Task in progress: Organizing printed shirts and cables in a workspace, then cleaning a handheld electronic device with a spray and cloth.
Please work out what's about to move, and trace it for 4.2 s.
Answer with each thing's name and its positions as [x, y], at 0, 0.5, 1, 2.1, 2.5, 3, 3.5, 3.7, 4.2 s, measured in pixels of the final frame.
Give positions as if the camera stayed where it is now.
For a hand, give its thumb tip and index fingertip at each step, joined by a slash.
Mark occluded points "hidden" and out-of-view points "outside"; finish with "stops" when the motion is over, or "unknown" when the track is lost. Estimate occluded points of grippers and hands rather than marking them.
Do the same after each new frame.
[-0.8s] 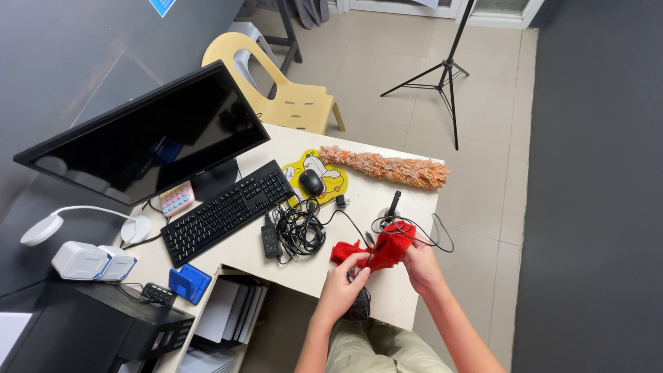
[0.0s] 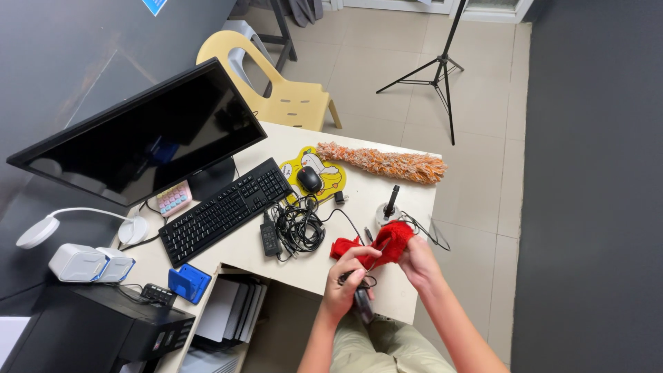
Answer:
red cleaning cloth: [391, 242] [379, 250] [374, 252] [380, 252] [378, 252] [373, 248] stops
black wired mouse with cable: [362, 301] [368, 294] [361, 297] [351, 311] [337, 301] [363, 293] [363, 296] [359, 300] [355, 297]
left hand: [361, 270]/[363, 281] [374, 258]/[371, 254] [372, 261]/[375, 257] [366, 280]/[363, 285] [332, 265]/[336, 279] [370, 258]/[368, 258] [370, 262]/[371, 265] [364, 271]/[364, 275] [355, 261]/[360, 267]
right hand: [399, 230]/[391, 226] [377, 246]/[368, 243] [376, 259]/[365, 247] [387, 236]/[378, 234] [390, 235]/[379, 234] [372, 249]/[367, 240] [378, 244]/[368, 240] [383, 236]/[373, 234] [378, 240]/[367, 240]

